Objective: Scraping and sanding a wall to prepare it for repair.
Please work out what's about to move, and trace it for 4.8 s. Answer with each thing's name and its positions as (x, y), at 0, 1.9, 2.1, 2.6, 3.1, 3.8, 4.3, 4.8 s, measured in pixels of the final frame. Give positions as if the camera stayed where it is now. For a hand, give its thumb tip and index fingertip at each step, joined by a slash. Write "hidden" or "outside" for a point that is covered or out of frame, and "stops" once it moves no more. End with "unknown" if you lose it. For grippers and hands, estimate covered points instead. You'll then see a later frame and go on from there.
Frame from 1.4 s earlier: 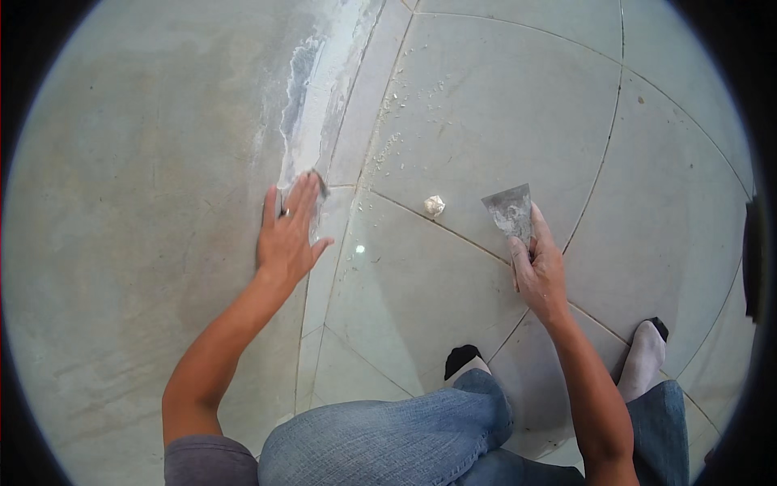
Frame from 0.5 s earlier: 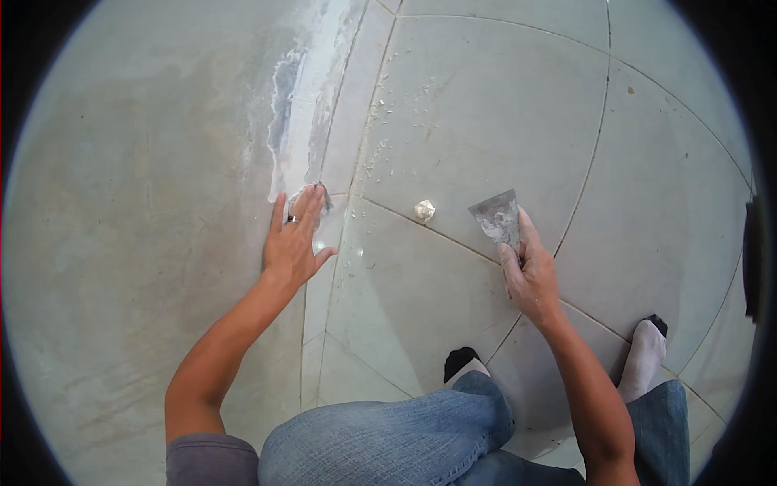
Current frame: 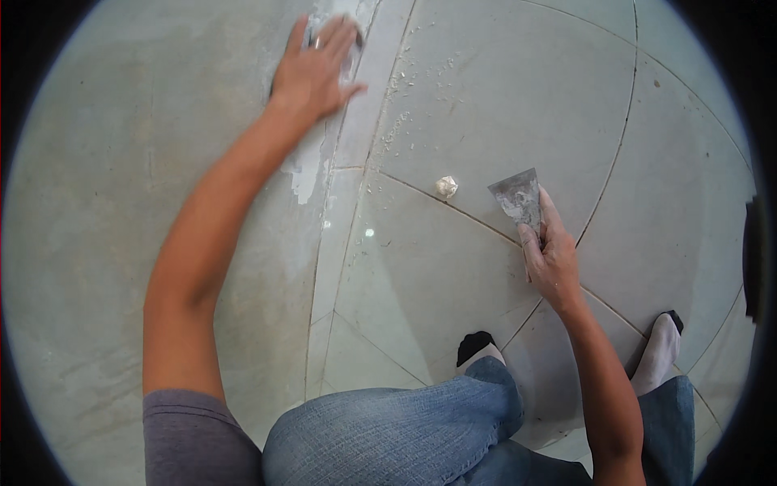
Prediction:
metal putty knife with wooden handle: (524, 213) (511, 235) (509, 236) (516, 232) (541, 220) outside outside outside
folded piece of sandpaper: (336, 34) outside (384, 22) (385, 26) (382, 15) (337, 162) (343, 200) (340, 202)
left hand: (357, 82)/(352, 32) (402, 16)/outside (392, 48)/(386, 3) (401, 57)/(392, 9) (397, 49)/(384, 3) (363, 210)/(336, 166) (374, 236)/(342, 202) (370, 238)/(340, 204)
right hand: (526, 228)/(543, 185) (510, 261)/(529, 207) (510, 263)/(527, 208) (516, 261)/(539, 205) (531, 233)/(564, 187) (408, 8)/outside outside outside

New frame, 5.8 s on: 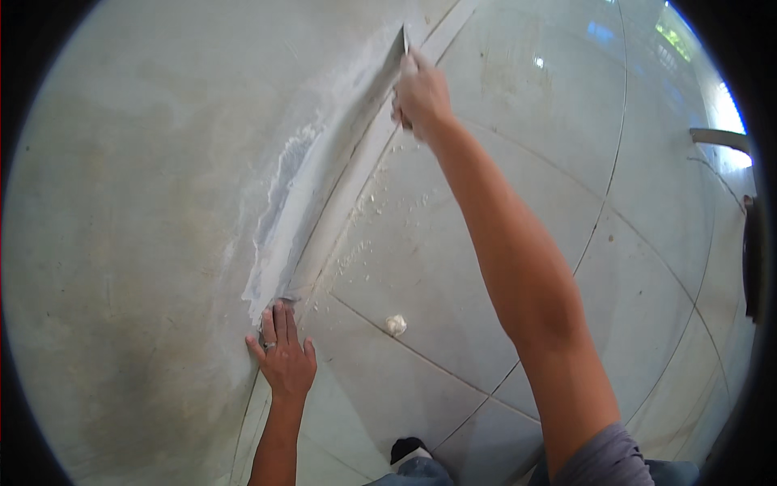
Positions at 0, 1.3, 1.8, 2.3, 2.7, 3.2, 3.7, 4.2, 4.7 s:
metal putty knife with wooden handle: (407, 49) (294, 231) (362, 296) (394, 314) (358, 322) (354, 347) (350, 319) (309, 326) (296, 341)
folded piece of sandpaper: (284, 305) (285, 294) (284, 295) (309, 329) (373, 355) (387, 370) (370, 352) (409, 290) (357, 331)
left hand: (310, 340)/(286, 306) (309, 336)/(287, 299) (282, 328)/(285, 305) (308, 337)/(305, 325) (348, 340)/(361, 329) (368, 354)/(393, 344) (362, 324)/(386, 315) (309, 327)/(321, 317) (324, 349)/(319, 330)
right hand: (410, 51)/(407, 45) (305, 249)/(310, 213) (367, 318)/(368, 283) (399, 333)/(392, 318) (368, 356)/(363, 341) (379, 361)/(368, 352) (373, 345)/(381, 319) (405, 288)/(406, 275) (380, 314)/(361, 297)

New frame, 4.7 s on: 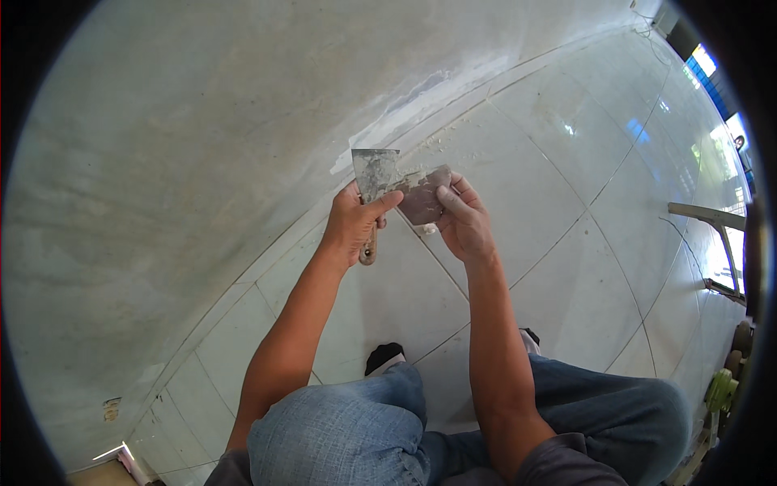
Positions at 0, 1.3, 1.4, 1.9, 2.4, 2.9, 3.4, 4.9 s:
metal putty knife with wooden handle: (373, 188) (304, 196) (311, 196) (346, 183) (350, 200) (339, 213) (344, 229) (346, 230)
folded piece of sandpaper: (422, 197) (470, 118) (471, 100) (496, 72) (470, 66) (485, 47) (495, 79) (494, 84)
left hand: (399, 195)/(389, 191) (313, 204)/(299, 234) (320, 207)/(309, 235) (363, 191)/(349, 214) (367, 212)/(349, 230) (339, 220)/(325, 217) (337, 231)/(329, 235) (339, 231)/(331, 238)
right hand: (444, 189)/(434, 177) (463, 119)/(466, 116) (463, 100)/(470, 99) (489, 70)/(494, 70) (464, 70)/(477, 65) (480, 58)/(490, 50) (485, 77)/(490, 76) (487, 84)/(495, 76)

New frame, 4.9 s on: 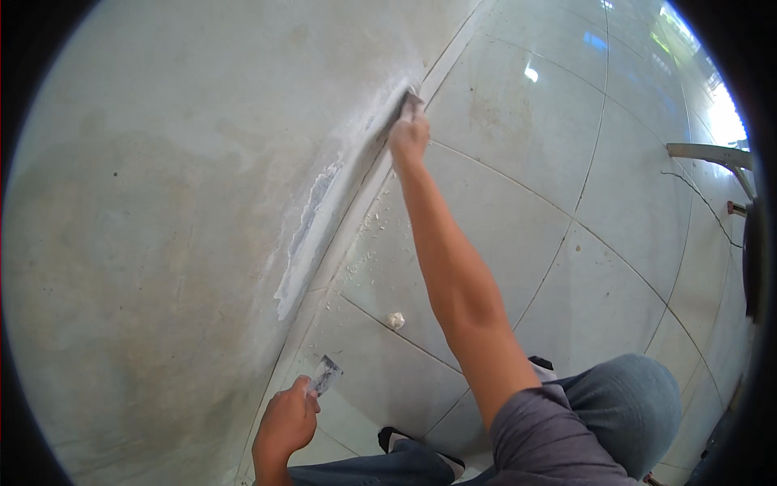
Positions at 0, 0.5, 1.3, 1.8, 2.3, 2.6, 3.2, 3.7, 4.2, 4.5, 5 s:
metal putty knife with wooden handle: (319, 382) (319, 383) (320, 381) (318, 381) (307, 366) (290, 321) (326, 210) (291, 264) (283, 320) (285, 312) (287, 327)
folded piece of sandpaper: (412, 102) (403, 54) (355, 175) (358, 181) (370, 147) (391, 118) (374, 135) (319, 193) (337, 161) (383, 92) (397, 82)
left hand: (312, 391)/(310, 393) (311, 395)/(309, 393) (312, 396)/(309, 394) (310, 398)/(308, 394) (304, 383)/(301, 383) (291, 348)/(288, 338) (327, 228)/(329, 242) (290, 284)/(290, 289) (277, 340)/(280, 343) (278, 334)/(277, 330) (282, 345)/(283, 344)
right hand: (402, 108)/(408, 89) (402, 61)/(406, 44) (351, 198)/(359, 172) (356, 187)/(372, 167) (369, 159)/(375, 138) (384, 139)/(381, 130) (371, 150)/(378, 131) (321, 215)/(322, 184) (333, 192)/(341, 160) (358, 139)/(379, 103) (378, 104)/(396, 89)

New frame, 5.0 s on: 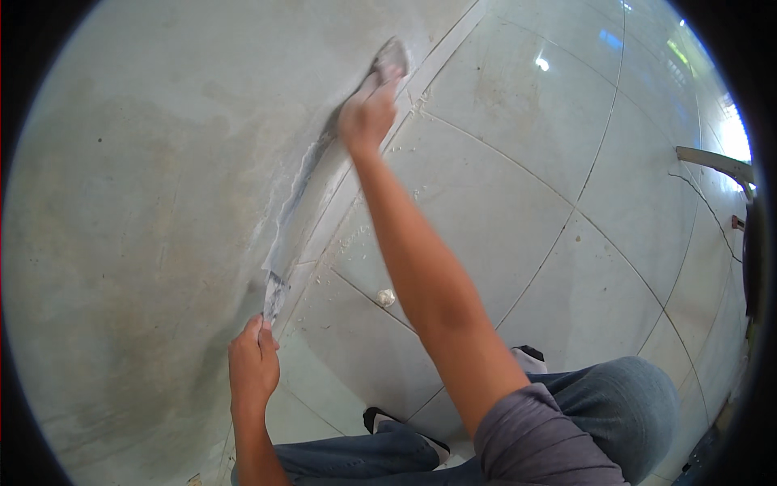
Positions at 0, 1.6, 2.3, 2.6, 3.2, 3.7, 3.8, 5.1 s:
metal putty knife with wooden handle: (272, 305) (277, 308) (280, 316) (283, 319) (292, 317) (299, 320) (292, 316) (291, 309)
folded piece of sandpaper: (390, 62) (389, 78) (376, 102) (434, 59) (422, 22) (434, 33) (433, 34) outside
left hand: (265, 323)/(267, 322) (273, 326)/(274, 322) (268, 334)/(268, 330) (276, 337)/(278, 337) (285, 337)/(286, 335) (290, 337)/(292, 336) (285, 333)/(288, 335) (280, 329)/(284, 330)
right hand: (369, 84)/(389, 70) (384, 105)/(388, 97) (374, 102)/(382, 84) (431, 64)/(435, 60) (422, 30)/(427, 25) (435, 37)/(434, 39) (436, 36)/(437, 31) outside

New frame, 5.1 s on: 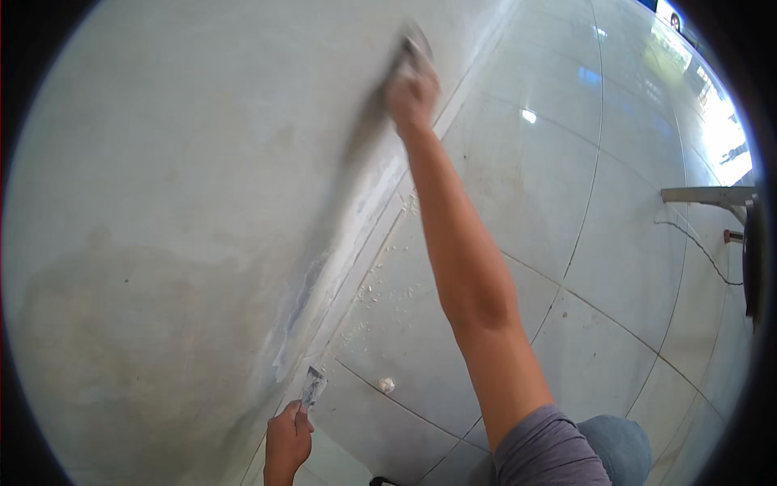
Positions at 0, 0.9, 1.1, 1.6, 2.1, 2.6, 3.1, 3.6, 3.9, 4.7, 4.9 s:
metal putty knife with wooden handle: (308, 394) (298, 396) (306, 393) (303, 397) (272, 259) (367, 215) (368, 222) (381, 221) (365, 216) (356, 225) (366, 220)
folded piece of sandpaper: (414, 45) (405, 108) (440, 108) (429, 117) (412, 141) (409, 142) (434, 99) (444, 86) (407, 122) (446, 89) (402, 151)
left hand: (299, 411)/(302, 411) (296, 410)/(301, 411) (297, 408)/(302, 415) (292, 414)/(298, 416) (250, 276)/(260, 302) (357, 224)/(366, 249) (357, 228)/(364, 255) (367, 221)/(375, 249) (359, 225)/(369, 245) (348, 231)/(362, 252) (355, 224)/(367, 245)
right hand: (399, 71)/(403, 45) (408, 122)/(415, 108) (427, 121)/(430, 118) (419, 126)/(424, 125) (398, 148)/(409, 143) (391, 157)/(408, 138) (439, 102)/(442, 94) (437, 101)/(444, 86) (413, 135)/(415, 109) (430, 113)/(434, 96) (394, 165)/(401, 138)

